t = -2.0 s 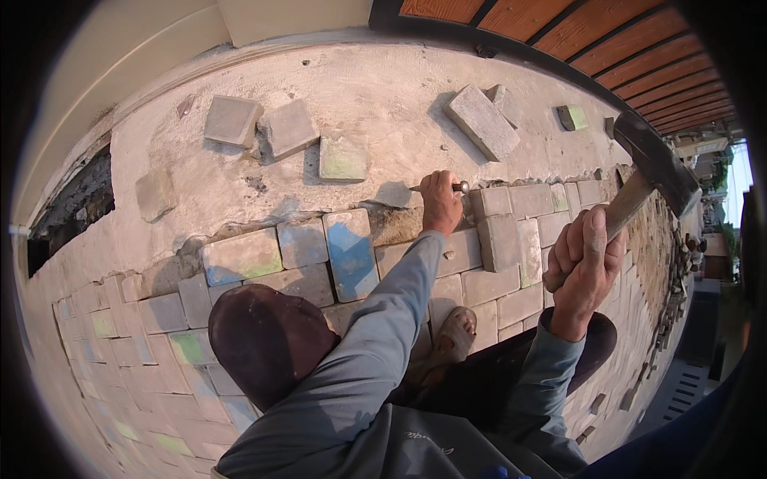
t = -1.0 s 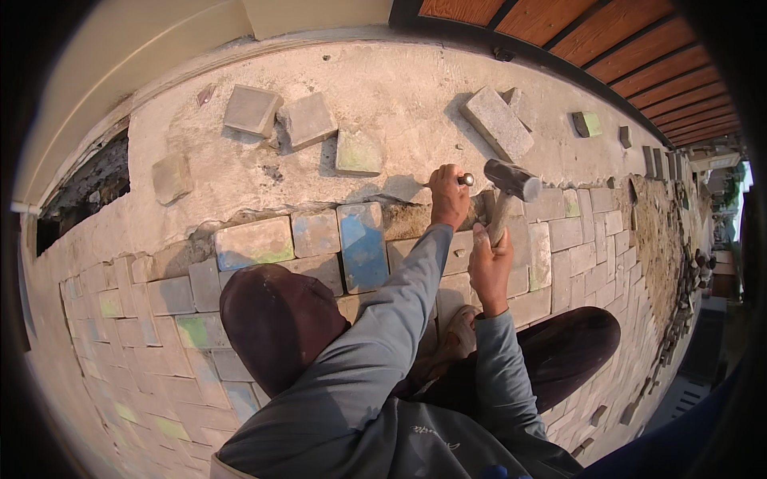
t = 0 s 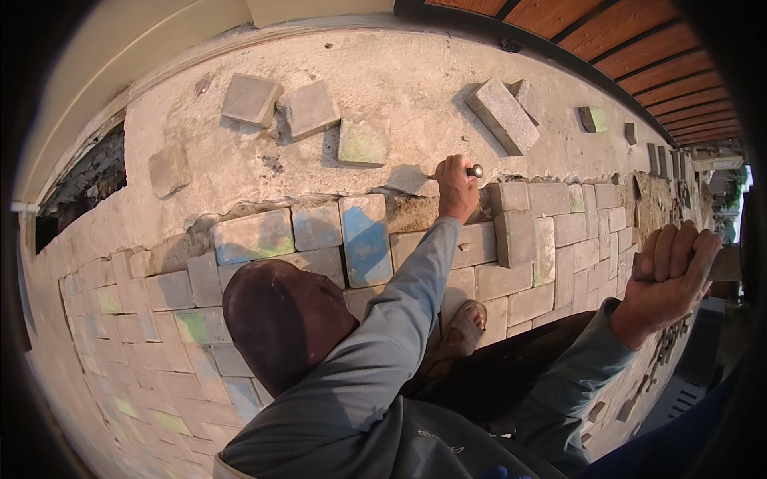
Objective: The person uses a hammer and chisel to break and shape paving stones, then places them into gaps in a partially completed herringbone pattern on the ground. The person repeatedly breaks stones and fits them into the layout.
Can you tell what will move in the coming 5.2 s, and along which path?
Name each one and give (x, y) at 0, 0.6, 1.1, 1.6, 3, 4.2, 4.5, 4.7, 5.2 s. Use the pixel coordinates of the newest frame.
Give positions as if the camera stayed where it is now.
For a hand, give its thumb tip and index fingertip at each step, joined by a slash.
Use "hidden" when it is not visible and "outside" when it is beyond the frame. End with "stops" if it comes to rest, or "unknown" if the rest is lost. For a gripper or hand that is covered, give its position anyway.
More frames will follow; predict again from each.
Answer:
wooden-handled hammer: (726, 263) (719, 241) (548, 212) (497, 200) (513, 220) (646, 259) (570, 215) (727, 281) (526, 232)
left hand: (471, 179)/(468, 166) (469, 177)/(467, 168) (472, 178)/(469, 170) (474, 178)/(470, 167) (471, 173)/(468, 160) (474, 176)/(470, 167) (471, 171)/(467, 164) (470, 171)/(467, 165) (477, 165)/(461, 167)
right hand: (705, 233)/(687, 269) (679, 224)/(668, 246) (522, 238)/(527, 248) (509, 220)/(510, 233) (487, 243)/(492, 253) (596, 207)/(589, 228) (536, 243)/(543, 257) (703, 230)/(686, 260) (496, 268)/(506, 276)

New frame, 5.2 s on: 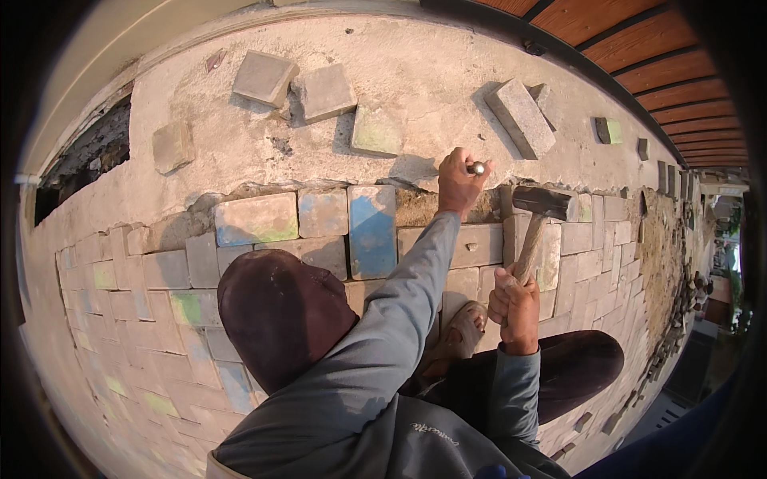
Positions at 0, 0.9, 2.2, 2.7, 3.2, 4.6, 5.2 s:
wooden-handled hammer: (532, 237) (580, 260) (495, 228) (513, 208) (582, 236) (573, 229) (547, 223)
steel chisel with orange grip: (460, 170) (456, 172) (444, 170) (451, 174) (421, 127) (487, 174) (488, 175)
left hand: (485, 163)/(469, 165) (477, 171)/(473, 165) (461, 161)/(454, 162) (471, 164)/(462, 165) (434, 122)/(426, 123) (505, 172)/(503, 168) (505, 176)/(503, 171)
right hand: (499, 271)/(509, 280) (560, 265)/(548, 274) (476, 242)/(480, 253) (506, 216)/(506, 229) (544, 252)/(548, 265) (547, 244)/(552, 255) (524, 242)/(527, 247)

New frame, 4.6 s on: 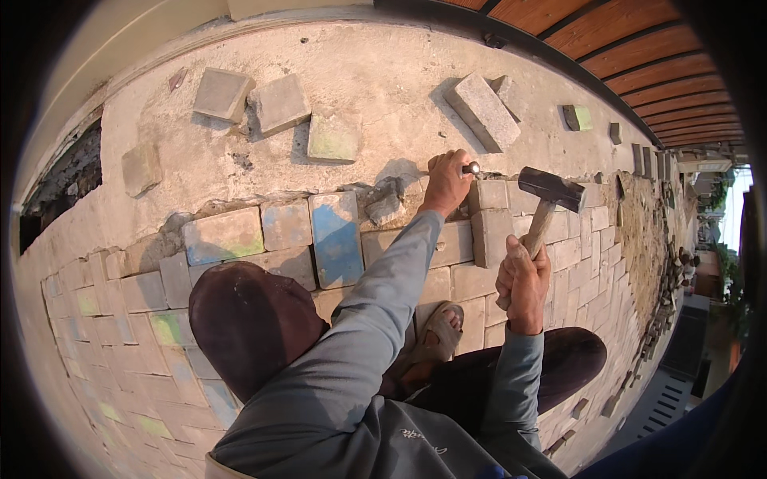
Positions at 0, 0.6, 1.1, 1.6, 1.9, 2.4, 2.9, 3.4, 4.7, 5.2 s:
wooden-handled hammer: (541, 219) (513, 217) (539, 208) (518, 212) (506, 215) (546, 209) (593, 211) (637, 213) (613, 237) (612, 256)
left hand: (469, 167)/(466, 163) (469, 172)/(467, 166) (468, 165)/(465, 161) (470, 168)/(467, 165) (466, 171)/(464, 160) (468, 174)/(465, 168) (465, 171)/(461, 164) (465, 167)/(460, 162) (464, 170)/(459, 167) (463, 152)/(452, 155)
right hand: (514, 237)/(520, 248) (490, 236)/(495, 242) (527, 215)/(528, 231) (726, 231)/(711, 261) (484, 234)/(490, 241) (543, 220)/(542, 233) (732, 244)/(713, 270) (591, 227)/(590, 244) (547, 202)/(545, 217) (571, 288)/(578, 302)

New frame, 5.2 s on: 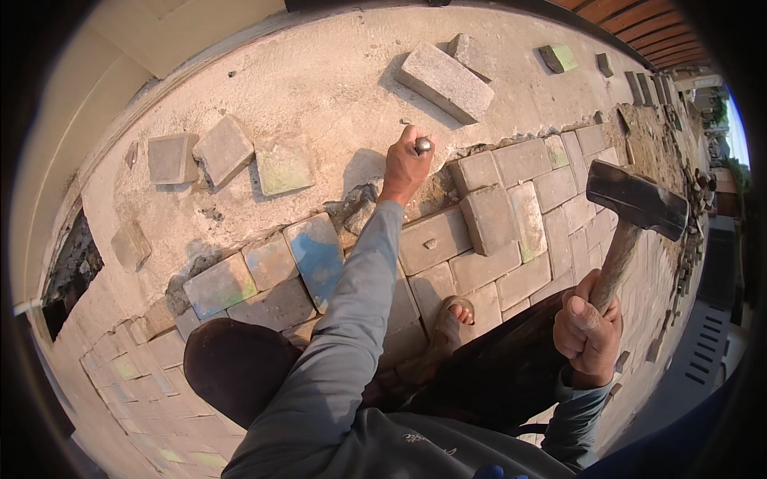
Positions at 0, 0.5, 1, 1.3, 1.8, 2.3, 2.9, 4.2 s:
wooden-handled hammer: (623, 243) (637, 261) (634, 253) (646, 269) (606, 243) (581, 253) (546, 267) (546, 267)
steel chisel with orange grip: (413, 156) (389, 162) (388, 143) (390, 184) (316, 209) (250, 270) (246, 300) (259, 292)
jagged pale concrete fragment: hidden (412, 182) (412, 182) (412, 182) (412, 182) (412, 182) (411, 183) (448, 166)
left hand: (434, 136)/(424, 141) (403, 136)/(398, 144) (392, 109)/(392, 128) (409, 148)/(400, 159) (351, 222)/(323, 223) (279, 273)/(259, 268) (275, 305)/(251, 290) (282, 299)/(263, 284)
right hand: (571, 295)/(583, 307) (597, 312)/(594, 318) (604, 302)/(599, 309) (623, 325)/(618, 328) (592, 258)/(589, 261) (531, 217)/(539, 208) (414, 191)/(415, 181) (450, 170)/(452, 178)

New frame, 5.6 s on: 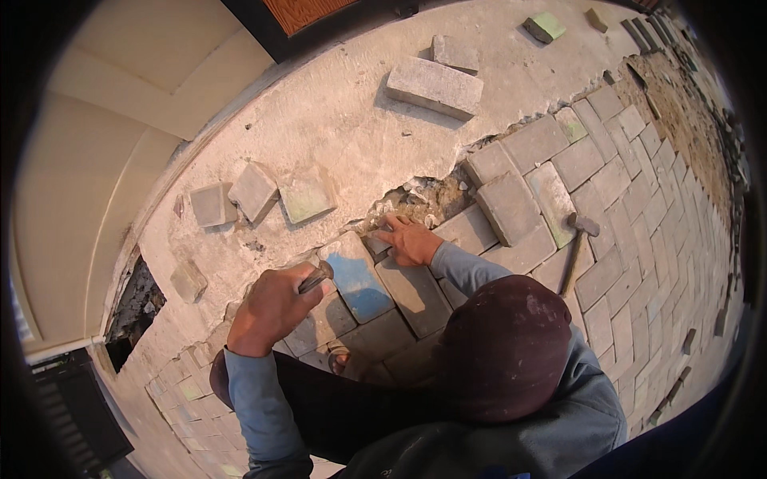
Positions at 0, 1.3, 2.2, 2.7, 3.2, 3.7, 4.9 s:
wooden-handled hammer: (575, 248) (575, 248) (575, 248) (575, 248) (575, 248) (576, 246) (621, 134)
steel chisel with orange grip: (306, 285) (306, 300) (292, 314) (271, 286) (356, 175) (420, 125) (444, 145)
left hand: (327, 289)/(314, 281) (319, 305)/(307, 296) (313, 314)/(299, 306) (282, 300)/(272, 258) (373, 158)/(327, 125) (429, 103)/(401, 80) (457, 151)/(451, 137)
right hand: (389, 249)/(379, 230) (425, 193)/(435, 185) (428, 225)/(436, 206) (581, 151)/(583, 143) (578, 282)/(585, 272) (546, 283)/(562, 281) (608, 169)/(594, 161)

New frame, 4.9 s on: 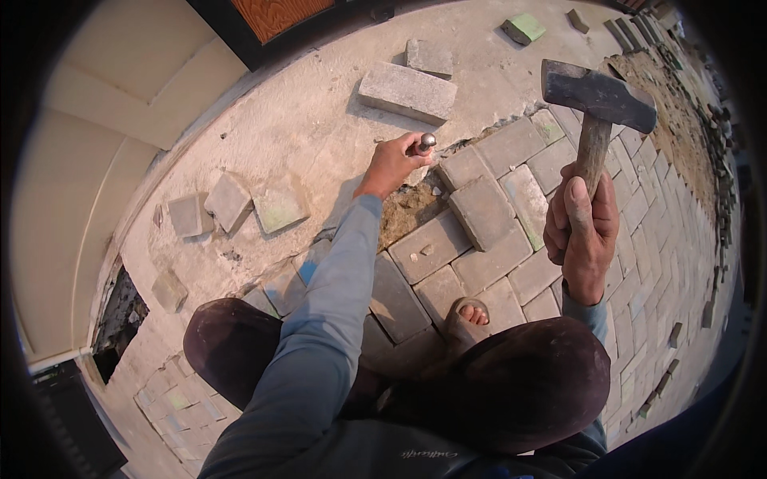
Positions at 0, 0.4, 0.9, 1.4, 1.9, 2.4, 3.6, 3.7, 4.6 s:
wooden-handled hammer: (593, 144) (475, 136) hidden hidden (510, 112) (454, 151) (462, 166) (461, 171) (671, 89)
right hand: (581, 177)/(567, 168) (484, 161)/(500, 153) (638, 102)/(625, 110) (658, 96)/(634, 93) (507, 156)/(514, 160) (466, 192)/(480, 180) (475, 187)/(488, 180) (464, 199)/(476, 190) (584, 116)/(583, 119)

